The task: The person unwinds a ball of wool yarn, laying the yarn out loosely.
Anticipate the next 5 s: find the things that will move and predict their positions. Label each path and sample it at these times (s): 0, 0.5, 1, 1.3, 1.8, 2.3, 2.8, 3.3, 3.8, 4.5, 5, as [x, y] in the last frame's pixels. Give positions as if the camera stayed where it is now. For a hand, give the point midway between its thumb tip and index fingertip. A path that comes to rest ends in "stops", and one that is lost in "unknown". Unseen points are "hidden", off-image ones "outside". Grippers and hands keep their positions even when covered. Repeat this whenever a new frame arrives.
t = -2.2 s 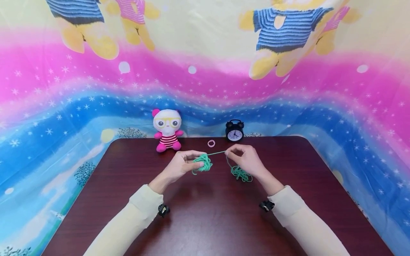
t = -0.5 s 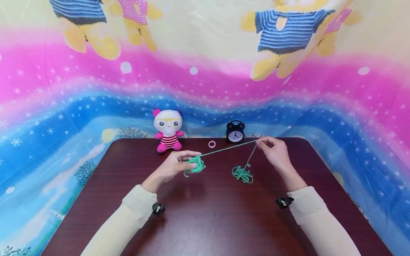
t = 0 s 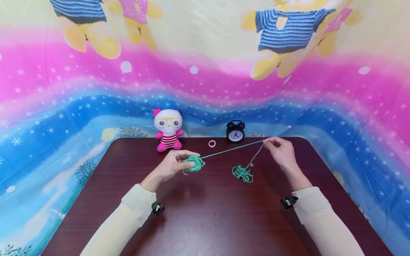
green wool yarn ball: [194, 164] [190, 158] [192, 155] [194, 155] [197, 157] [199, 158] [201, 160] [202, 161] [200, 160] [194, 161] [194, 161]
left hand: [198, 161] [192, 156] [194, 153] [195, 153] [199, 155] [200, 157] [203, 158] [203, 159] [202, 158] [198, 159] [198, 159]
right hand: [267, 141] [276, 144] [267, 163] [263, 161] [244, 160] [226, 163] [216, 164] [213, 168] [215, 169] [228, 161] [237, 155]

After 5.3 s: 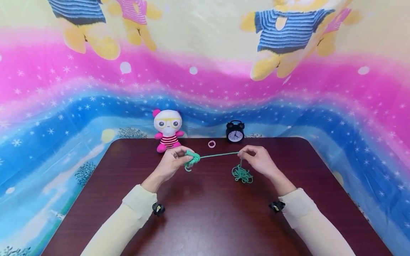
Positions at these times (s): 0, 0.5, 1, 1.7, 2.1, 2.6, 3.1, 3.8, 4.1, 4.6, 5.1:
green wool yarn ball: [192, 159] [193, 161] [194, 173] [190, 158] [188, 154] [194, 156] [197, 159] [200, 160] [201, 161] [203, 163] [200, 165]
left hand: [195, 156] [196, 158] [199, 172] [194, 156] [189, 152] [196, 154] [200, 158] [202, 159] [203, 160] [205, 161] [204, 163]
right hand: [241, 155] [252, 150] [258, 143] [270, 148] [271, 155] [263, 164] [243, 163] [222, 166] [217, 165] [216, 167] [225, 158]

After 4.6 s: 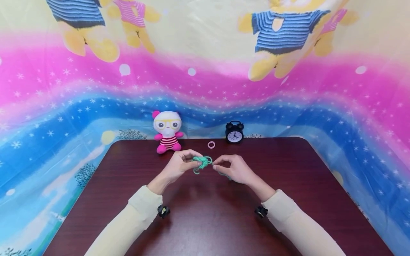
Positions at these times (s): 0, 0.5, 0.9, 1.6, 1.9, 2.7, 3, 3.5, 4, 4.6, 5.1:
green wool yarn ball: [202, 163] [199, 166] [199, 170] [195, 161] [192, 155] [191, 153] [192, 153] [195, 155] [198, 157] [201, 158] [202, 160]
left hand: [204, 162] [203, 163] [203, 167] [199, 159] [196, 153] [193, 149] [192, 149] [197, 150] [199, 152] [203, 154] [205, 156]
right hand: [215, 167] [224, 159] [232, 152] [240, 152] [245, 155] [257, 156] [258, 158] [248, 163] [224, 169] [212, 172] [211, 172]

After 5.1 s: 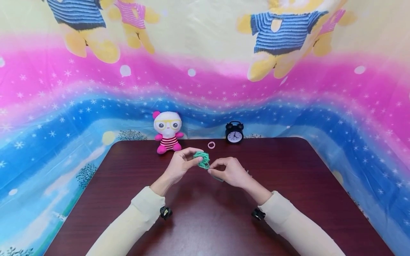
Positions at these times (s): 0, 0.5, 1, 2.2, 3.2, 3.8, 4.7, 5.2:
green wool yarn ball: [202, 160] [203, 165] [200, 169] [201, 174] [195, 161] [193, 158] [198, 160] [200, 162]
left hand: [204, 156] [208, 161] [207, 166] [206, 172] [199, 158] [195, 155] [200, 157] [202, 159]
right hand: [210, 172] [211, 168] [216, 164] [235, 148] [249, 144] [261, 145] [250, 160] [229, 163]

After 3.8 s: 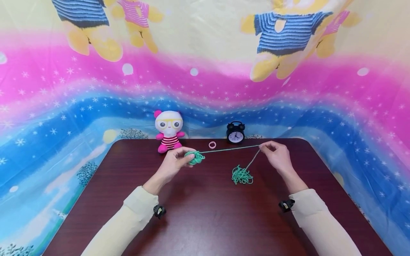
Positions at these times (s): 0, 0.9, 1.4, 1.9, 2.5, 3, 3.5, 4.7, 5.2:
green wool yarn ball: [195, 157] [199, 160] [201, 162] [203, 163] [205, 166] [204, 166] [201, 166] [196, 161] [194, 164]
left hand: [197, 154] [201, 157] [204, 158] [205, 159] [207, 162] [205, 163] [203, 164] [200, 159] [200, 161]
right hand: [263, 146] [251, 161] [231, 164] [217, 168] [213, 171] [223, 158] [232, 149] [247, 143] [259, 139]

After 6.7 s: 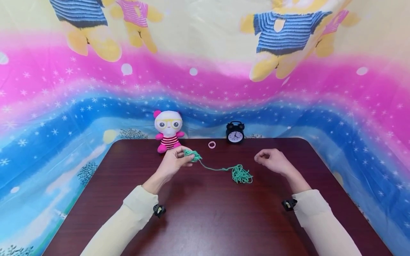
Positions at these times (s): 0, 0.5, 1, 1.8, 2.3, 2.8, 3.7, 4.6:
green wool yarn ball: [192, 156] [196, 158] [198, 158] [199, 158] [198, 160] [198, 164] [193, 157] [193, 152]
left hand: [195, 155] [198, 156] [201, 159] [201, 162] [203, 161] [205, 166] [199, 156] [194, 154]
right hand: [258, 159] [235, 164] [217, 168] [208, 174] [220, 161] [234, 148] [247, 145] [260, 144]

